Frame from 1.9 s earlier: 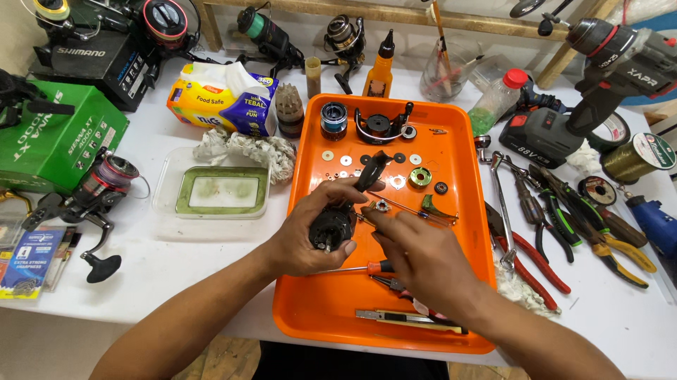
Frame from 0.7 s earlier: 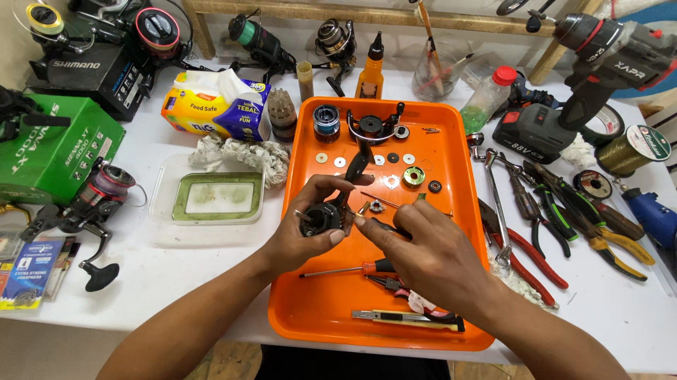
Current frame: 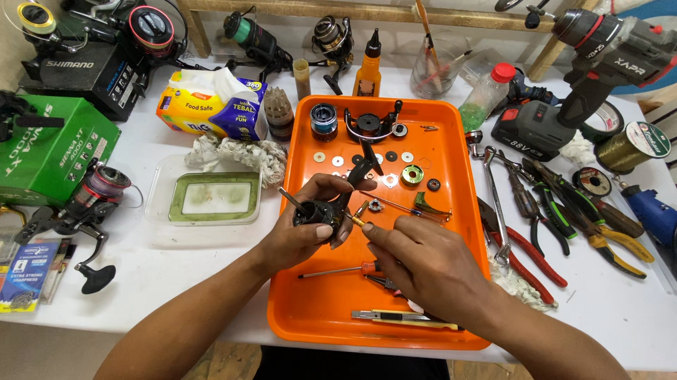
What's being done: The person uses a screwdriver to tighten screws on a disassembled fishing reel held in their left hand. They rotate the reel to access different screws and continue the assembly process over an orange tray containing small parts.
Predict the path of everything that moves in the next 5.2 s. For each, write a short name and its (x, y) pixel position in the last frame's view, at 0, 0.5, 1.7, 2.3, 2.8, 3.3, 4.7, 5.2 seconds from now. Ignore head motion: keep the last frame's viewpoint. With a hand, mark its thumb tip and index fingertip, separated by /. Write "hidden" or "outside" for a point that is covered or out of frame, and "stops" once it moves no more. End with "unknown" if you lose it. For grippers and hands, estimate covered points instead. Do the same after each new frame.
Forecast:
black and orange screwdriver with gold collar: (386, 240) (385, 240) (374, 217) (378, 229) (380, 232) (386, 231) (392, 225) (390, 227)
left hand: (328, 229)/(346, 194) (327, 229)/(343, 191) (326, 220)/(340, 176) (329, 222)/(345, 180) (331, 224)/(340, 203) (327, 209)/(348, 206) (287, 176)/(358, 200) (290, 177)/(358, 203)
right hand: (374, 246)/(368, 232) (377, 250)/(365, 225) (374, 221)/(366, 210) (379, 243)/(371, 210) (375, 240)/(365, 218) (382, 235)/(380, 213) (395, 225)/(391, 200) (388, 225)/(387, 202)

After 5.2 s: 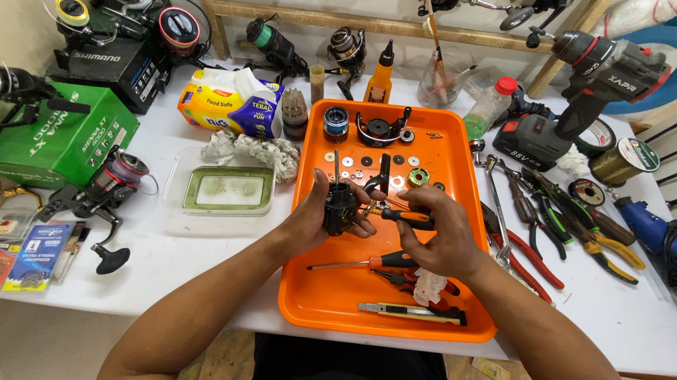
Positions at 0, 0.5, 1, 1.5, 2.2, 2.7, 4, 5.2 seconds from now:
black and orange screwdriver with gold collar: (402, 217) (402, 218) (403, 218) (401, 222) (402, 220) (401, 222) (390, 232) (391, 231)
left hand: (311, 166)/(371, 196) (311, 161)/(371, 194) (312, 162)/(370, 196) (315, 162)/(363, 197) (314, 158)/(364, 193) (320, 169)/(368, 195) (376, 209)/(368, 194) (341, 174)/(373, 208)
right hand: (400, 216)/(401, 193) (396, 220)/(400, 193) (409, 211)/(401, 193) (393, 227)/(391, 196) (403, 223)/(393, 220) (399, 225)/(389, 216) (379, 235)/(375, 215) (380, 238)/(379, 221)

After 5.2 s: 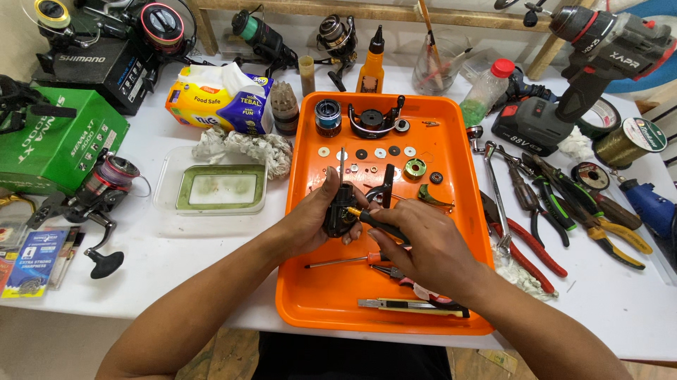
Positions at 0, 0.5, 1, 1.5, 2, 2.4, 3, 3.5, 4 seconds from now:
black fishing reel body: (342, 210) (343, 210) (341, 206) (341, 200) (343, 195) stops
black and orange screwdriver with gold collar: (383, 225) (384, 224) (385, 218) (391, 206) (397, 202) stops
left hand: (331, 167)/(366, 201) (331, 169)/(365, 203) (333, 170)/(364, 194) (334, 177)/(361, 181) (358, 212)/(359, 182) stops
right hand: (372, 232)/(371, 214) (371, 236)/(366, 206) (381, 220)/(375, 199) (394, 204)/(388, 186) (401, 201)/(400, 180) (406, 195)/(399, 178) (417, 192)/(396, 185) (404, 200)/(397, 175) (395, 209)/(395, 176)

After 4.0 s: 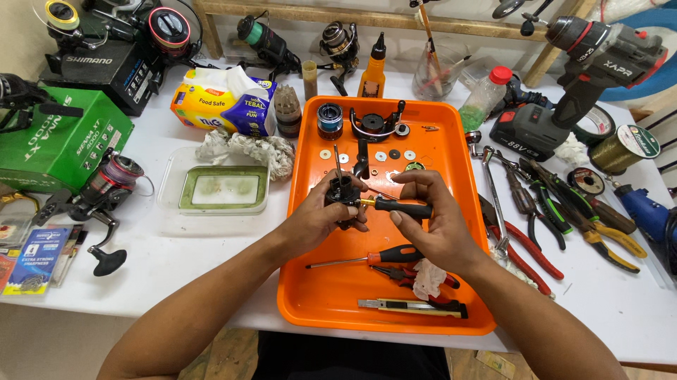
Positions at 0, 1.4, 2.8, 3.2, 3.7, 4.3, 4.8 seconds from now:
right hand: (396, 210)/(396, 178) (401, 203)/(405, 169) (404, 204)/(403, 173) (406, 201)/(400, 180) (410, 203)/(395, 186) (397, 212)/(399, 178) (394, 214)/(392, 186)

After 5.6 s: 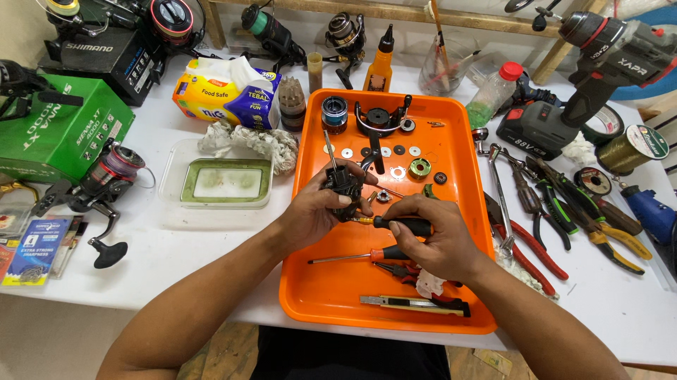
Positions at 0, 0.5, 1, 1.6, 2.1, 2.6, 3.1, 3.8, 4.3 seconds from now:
black and orange screwdriver with gold collar: (397, 224) (396, 223) (386, 229) (381, 227) (383, 223) (385, 220) stops
left hand: (346, 199)/(361, 171) (346, 201)/(363, 175) (357, 199)/(355, 171) (357, 196)/(355, 172) stops
right hand: (395, 219)/(383, 213) (393, 218)/(384, 213) (381, 229)/(366, 212) (377, 234)/(367, 222) (392, 219)/(380, 213) (388, 219)/(376, 205) (385, 218)/(376, 196) (401, 212)/(382, 197) (394, 215)/(381, 191)

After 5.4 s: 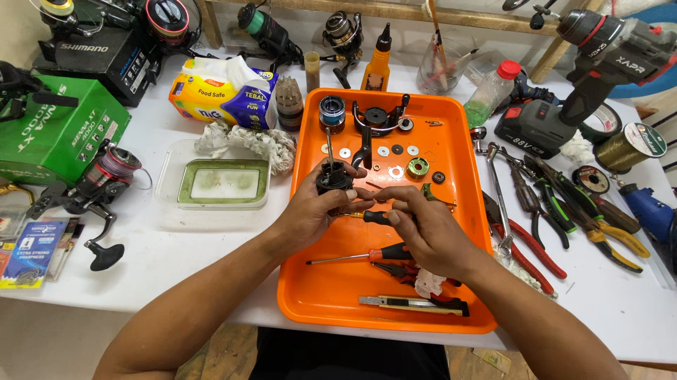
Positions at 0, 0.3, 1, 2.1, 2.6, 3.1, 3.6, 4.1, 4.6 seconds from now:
black fishing reel body: (334, 180) (334, 181) (334, 180) (332, 179) (331, 178) (335, 180) (356, 196) (336, 181) (308, 168)
black and orange screwdriver with gold collar: (385, 218) (386, 220) (386, 220) (386, 217) (386, 217) (388, 220) (387, 247) (396, 231) (380, 230)
left hand: (354, 193)/(352, 171) (354, 192)/(352, 170) (354, 190)/(352, 169) (353, 189)/(351, 167) (352, 188)/(349, 166) (358, 187)/(355, 170) (367, 203)/(376, 187) (341, 167)/(349, 161) (278, 138)/(313, 141)
right hand: (398, 211)/(377, 195) (381, 224)/(374, 190) (398, 210)/(378, 192) (381, 221)/(374, 189) (379, 222)/(364, 197) (384, 224)/(370, 210) (364, 237)/(371, 228) (374, 221)/(375, 219) (379, 235)/(365, 221)

